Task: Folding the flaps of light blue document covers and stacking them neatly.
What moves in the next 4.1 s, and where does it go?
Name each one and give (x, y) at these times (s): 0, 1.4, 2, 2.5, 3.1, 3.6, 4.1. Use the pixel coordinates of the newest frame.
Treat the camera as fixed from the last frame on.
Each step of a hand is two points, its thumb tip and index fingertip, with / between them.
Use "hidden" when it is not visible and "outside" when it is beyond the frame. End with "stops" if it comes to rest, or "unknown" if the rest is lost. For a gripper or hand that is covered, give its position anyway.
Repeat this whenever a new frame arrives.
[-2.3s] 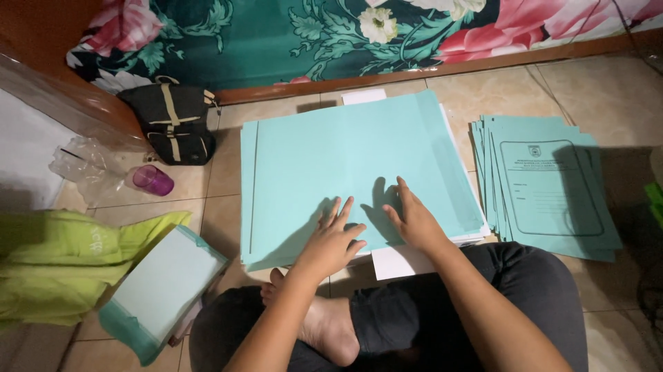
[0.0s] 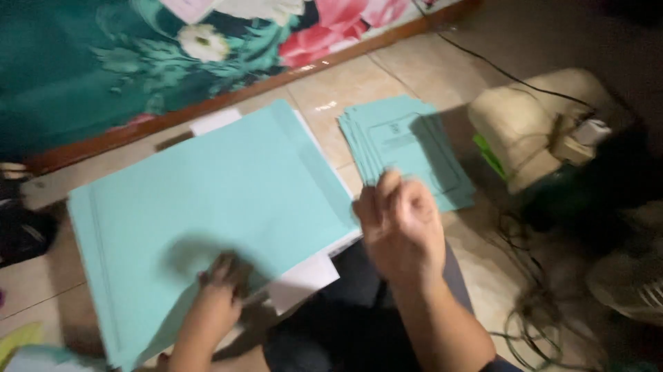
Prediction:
light blue document cover: (161, 248) (161, 248) (161, 248) (161, 248) (161, 248) (161, 248) (139, 258)
left hand: (237, 289)/(247, 270) (231, 293)/(246, 273) (234, 291)/(251, 266) (238, 287)/(254, 263) (263, 275)/(251, 251) (258, 278)/(247, 257) (244, 288)/(225, 273)

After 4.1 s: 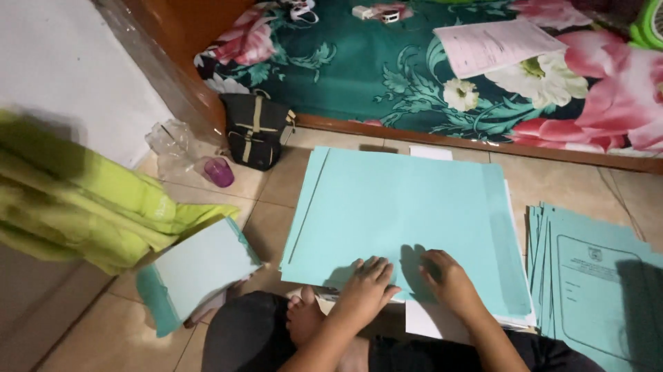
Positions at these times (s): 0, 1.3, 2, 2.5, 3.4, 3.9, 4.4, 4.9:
light blue document cover: (354, 217) (495, 246) (608, 303) (601, 292) stops
light blue document cover: hidden (368, 225) (368, 225) (384, 231) (377, 228) (381, 227) (382, 227) (392, 217)
left hand: (399, 290)/(390, 268) (445, 298)/(439, 286) (484, 270)/(485, 249) (455, 276)/(458, 254) (468, 263)/(475, 243) (463, 259)/(461, 250) (459, 255)/(467, 239) (482, 228)/(477, 223)
right hand: (426, 274)/(426, 258) (564, 321)/(575, 299) (647, 355)/outside (489, 278)/(505, 263) (486, 281)/(475, 261) (463, 181)/(472, 164) (483, 279)/(490, 278) (491, 267)/(493, 248)

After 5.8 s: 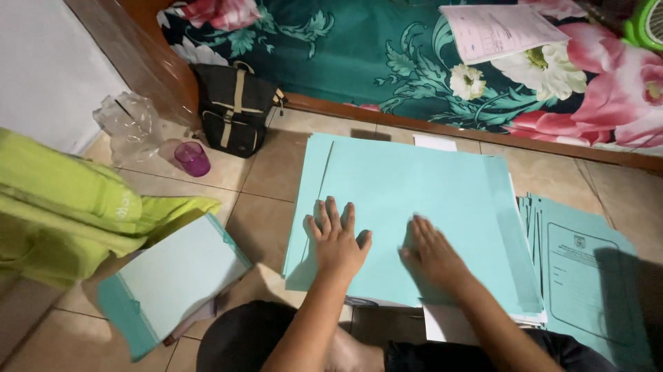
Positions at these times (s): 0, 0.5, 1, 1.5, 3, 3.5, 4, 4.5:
light blue document cover: (363, 219) (366, 221) (383, 219) (564, 184) (585, 281) stops
light blue document cover: hidden hidden hidden (439, 233) (408, 232) (400, 229) (393, 228) (391, 224)
left hand: (368, 232)/(348, 205) (372, 238)/(348, 210) (405, 279)/(400, 265) (493, 218)/(479, 205) (492, 277)/(497, 261) (486, 274)/(507, 257) (493, 280)/(486, 256) (479, 269)/(486, 252)
right hand: (404, 247)/(411, 219) (408, 238)/(409, 213) (485, 260)/(460, 260) (568, 264)/(564, 254) (499, 289)/(523, 282) (501, 287)/(495, 283) (478, 199)/(475, 179) (495, 264)/(490, 234)

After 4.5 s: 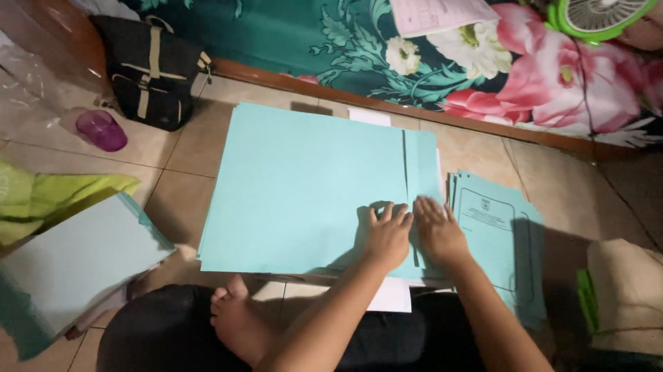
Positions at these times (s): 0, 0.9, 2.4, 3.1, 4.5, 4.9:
light blue document cover: (316, 194) (352, 194) (298, 197) (488, 208) (505, 243) (505, 243)
light blue document cover: hidden hidden hidden (364, 210) (339, 204) (346, 207)
left hand: (402, 233)/(410, 217) (446, 198)/(433, 181) (313, 283)/(324, 239) (438, 263)/(435, 246) (396, 249)/(399, 226) (397, 250)/(400, 228)
right hand: (418, 227)/(415, 199) (437, 248)/(440, 230) (376, 235)/(370, 221) (544, 276)/(557, 254) (437, 254)/(450, 239) (434, 254)/(440, 237)

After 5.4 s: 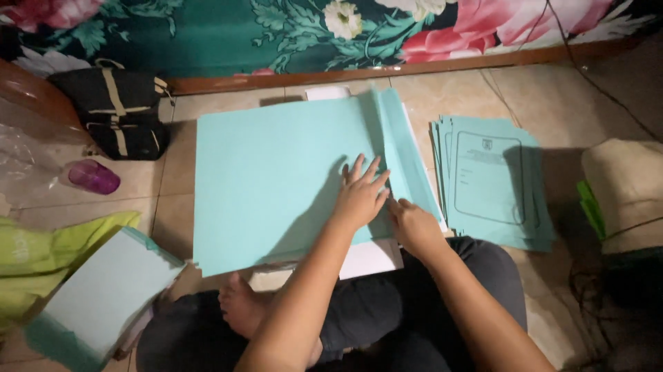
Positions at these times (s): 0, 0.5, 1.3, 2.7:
light blue document cover: (295, 181) (291, 181) (306, 167) (224, 207)
left hand: (383, 193)/(388, 174) (385, 198)/(379, 172) (382, 183)/(387, 165) (209, 217)/(190, 189)
right hand: (396, 216)/(389, 199) (383, 145)/(373, 123) (403, 209)/(406, 202) (301, 253)/(304, 219)

